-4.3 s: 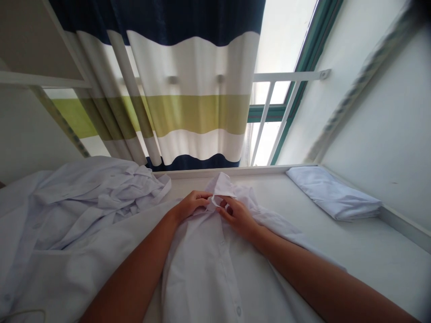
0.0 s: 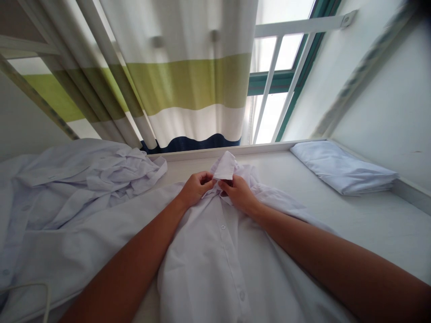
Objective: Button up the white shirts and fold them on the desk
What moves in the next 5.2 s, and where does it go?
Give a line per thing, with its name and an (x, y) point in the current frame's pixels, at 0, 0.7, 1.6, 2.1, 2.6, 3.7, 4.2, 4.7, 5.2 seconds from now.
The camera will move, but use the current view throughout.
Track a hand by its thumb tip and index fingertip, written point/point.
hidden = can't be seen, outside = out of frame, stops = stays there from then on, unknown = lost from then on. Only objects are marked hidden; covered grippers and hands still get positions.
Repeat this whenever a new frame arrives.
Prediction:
left hand: (218, 181)/(218, 181) (219, 182)/(217, 184) (219, 183)/(217, 185) (220, 184)/(216, 185) (220, 183)/(216, 186) (216, 183)/(218, 185) (217, 183)/(216, 187) (216, 181)/(214, 185) (216, 179)/(210, 187)

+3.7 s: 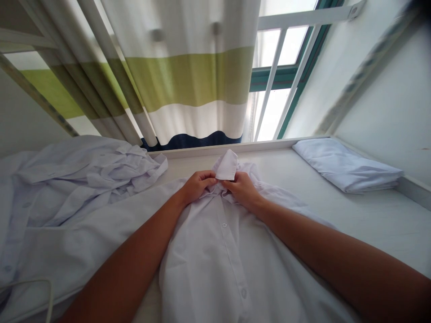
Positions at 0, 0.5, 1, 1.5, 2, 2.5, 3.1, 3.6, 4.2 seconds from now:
left hand: (218, 180)/(219, 183) (218, 180)/(217, 184) (217, 178)/(216, 182) (218, 176)/(211, 184) (218, 178)/(213, 185) (216, 182)/(218, 184) (216, 177)/(218, 183) (215, 179)/(213, 187) (206, 166)/(209, 171)
right hand: (221, 182)/(224, 185) (220, 182)/(223, 184) (218, 178)/(222, 183) (217, 180)/(224, 185) (221, 172)/(227, 180) (220, 177)/(213, 169) (219, 180)/(214, 174) (218, 183)/(215, 177) (221, 185)/(223, 180)

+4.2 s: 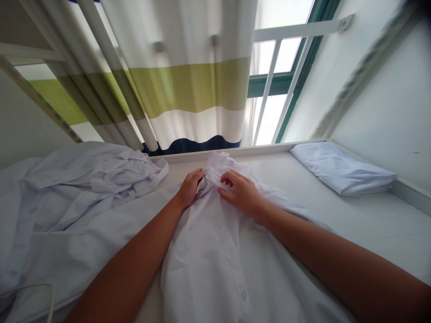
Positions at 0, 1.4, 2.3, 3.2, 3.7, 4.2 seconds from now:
white button-up shirt: (228, 240) (228, 242) (228, 241) (232, 250) stops
left hand: (206, 171)/(209, 176) (213, 191)/(210, 190) (217, 194)/(213, 196) (221, 191)/(218, 195) (226, 196)/(222, 200) (225, 197)/(220, 204)
right hand: (221, 189)/(223, 184) (228, 176)/(226, 179) (223, 184)/(224, 184) (226, 192)/(227, 193) (227, 194)/(225, 193) (227, 197)/(225, 195)

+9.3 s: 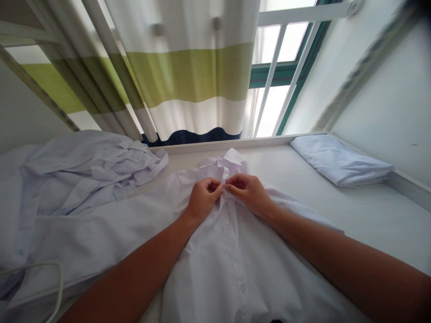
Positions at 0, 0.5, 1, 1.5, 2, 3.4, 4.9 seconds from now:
left hand: (226, 185)/(224, 188) (226, 185)/(223, 188) (226, 184)/(224, 187) (225, 184)/(223, 189) (227, 206)/(217, 206) (213, 201)/(213, 206) (229, 190)/(215, 196)
right hand: (225, 187)/(227, 186) (225, 186)/(226, 186) (227, 185)/(227, 186) (227, 185)/(228, 186) (237, 172)/(238, 176) (267, 175)/(258, 175) (227, 191)/(232, 195)

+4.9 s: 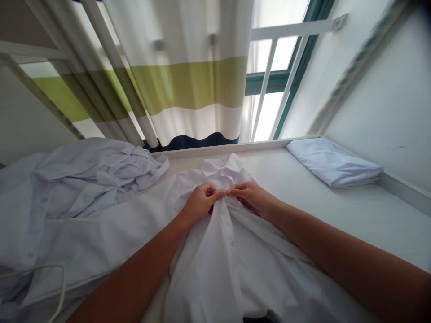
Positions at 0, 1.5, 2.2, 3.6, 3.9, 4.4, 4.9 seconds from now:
white button-up shirt: (228, 233) (237, 237) stops
left hand: (228, 193)/(215, 199) (235, 200)/(227, 205) (234, 199)/(227, 205) (236, 205)/(232, 209) (231, 198)/(232, 208) (233, 204)/(232, 208) (232, 203)/(231, 208)
right hand: (225, 193)/(230, 197) (233, 198)/(233, 196) (233, 194)/(232, 196) (235, 203)/(232, 202) stops

